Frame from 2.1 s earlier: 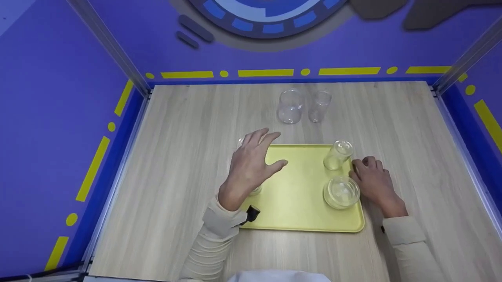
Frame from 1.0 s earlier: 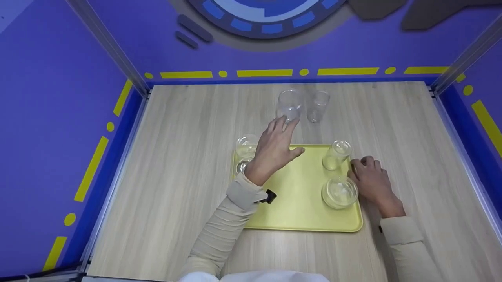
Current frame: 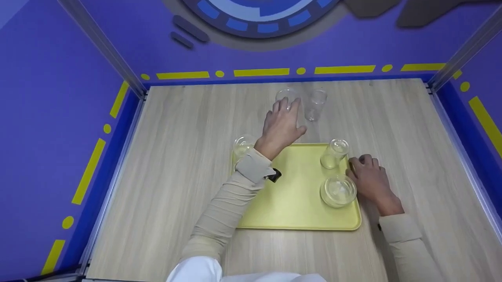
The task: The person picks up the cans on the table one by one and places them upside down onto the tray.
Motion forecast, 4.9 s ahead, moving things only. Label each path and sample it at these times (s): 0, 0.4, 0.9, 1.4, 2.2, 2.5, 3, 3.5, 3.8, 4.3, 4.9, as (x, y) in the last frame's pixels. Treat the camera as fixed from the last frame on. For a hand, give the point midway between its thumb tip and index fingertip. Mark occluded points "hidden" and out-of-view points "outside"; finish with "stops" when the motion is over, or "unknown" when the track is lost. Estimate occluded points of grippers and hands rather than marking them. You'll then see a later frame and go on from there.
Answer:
left hand: (304, 116) (303, 109) (303, 105) (302, 101) (299, 97) (297, 97) (297, 99) (297, 99) (297, 101) (298, 100) (302, 100)

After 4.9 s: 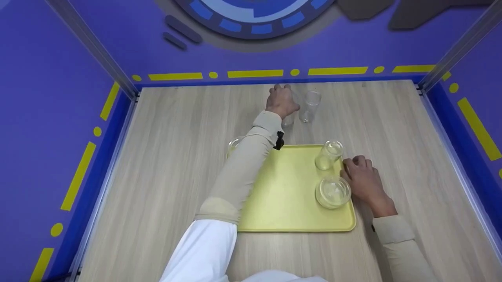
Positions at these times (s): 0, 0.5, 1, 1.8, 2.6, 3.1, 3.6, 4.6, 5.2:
large clear plastic jar: (285, 109) (285, 111) (286, 113) (284, 114) (290, 105) (293, 100) (292, 98) (289, 102) (286, 109)
left hand: (296, 101) (297, 100) (297, 99) (288, 99) (288, 93) (287, 89) (284, 86) (275, 94) (269, 103)

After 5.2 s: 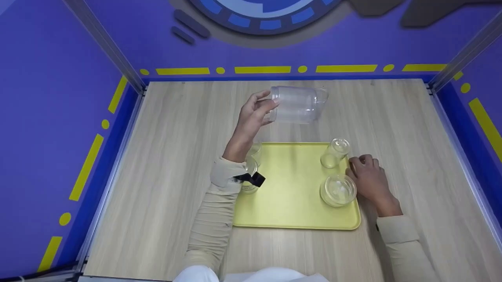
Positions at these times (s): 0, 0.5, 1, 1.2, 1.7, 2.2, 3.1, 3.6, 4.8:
large clear plastic jar: (293, 105) (289, 108) (287, 110) (286, 111) (284, 111) (284, 112) (286, 114) (288, 118) (291, 123)
left hand: (276, 99) (271, 104) (269, 105) (268, 106) (267, 106) (266, 108) (267, 111) (269, 114) (272, 118)
right hand: (351, 168) (351, 168) (352, 168) (352, 168) (356, 160) (363, 148) (352, 140) (329, 137) (317, 118)

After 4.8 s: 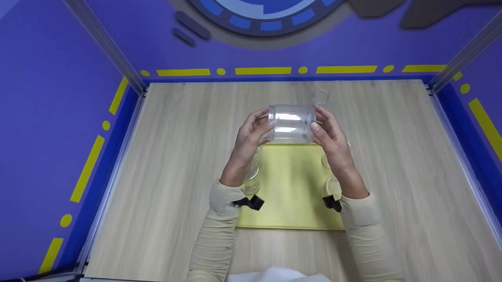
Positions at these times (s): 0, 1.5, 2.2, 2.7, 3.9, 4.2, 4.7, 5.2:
large clear plastic jar: (292, 124) (295, 125) (296, 127) (295, 128) (295, 135) (295, 136) (296, 138) (300, 143)
left hand: (273, 119) (257, 115) (234, 120) (229, 128) (230, 149) (232, 153) (235, 156) (236, 156)
right hand: (318, 118) (319, 121) (319, 123) (318, 124) (314, 128) (314, 129) (311, 131) (304, 138)

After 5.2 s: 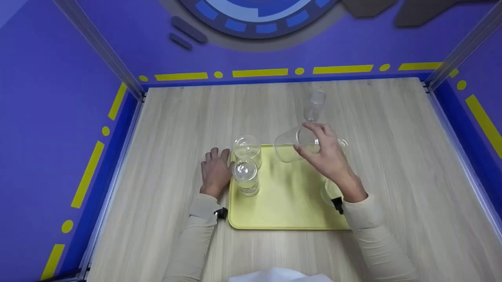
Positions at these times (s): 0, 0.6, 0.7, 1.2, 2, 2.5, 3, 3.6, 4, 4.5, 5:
large clear plastic jar: (297, 143) (294, 151) (294, 153) (290, 165) (286, 177) stops
right hand: (302, 138) (295, 145) (294, 147) (288, 160) (283, 172) (282, 177) (281, 180) (281, 180) (284, 169) (294, 149) (300, 137)

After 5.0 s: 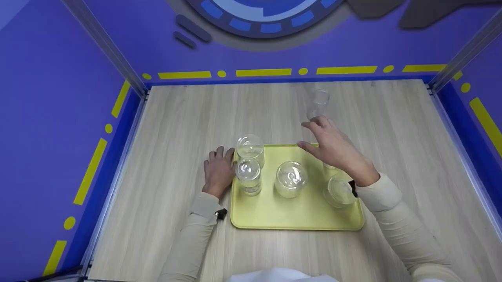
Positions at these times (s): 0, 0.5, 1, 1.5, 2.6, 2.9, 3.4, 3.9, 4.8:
right hand: (304, 137) (309, 129) (312, 122) (315, 112) (321, 102) stops

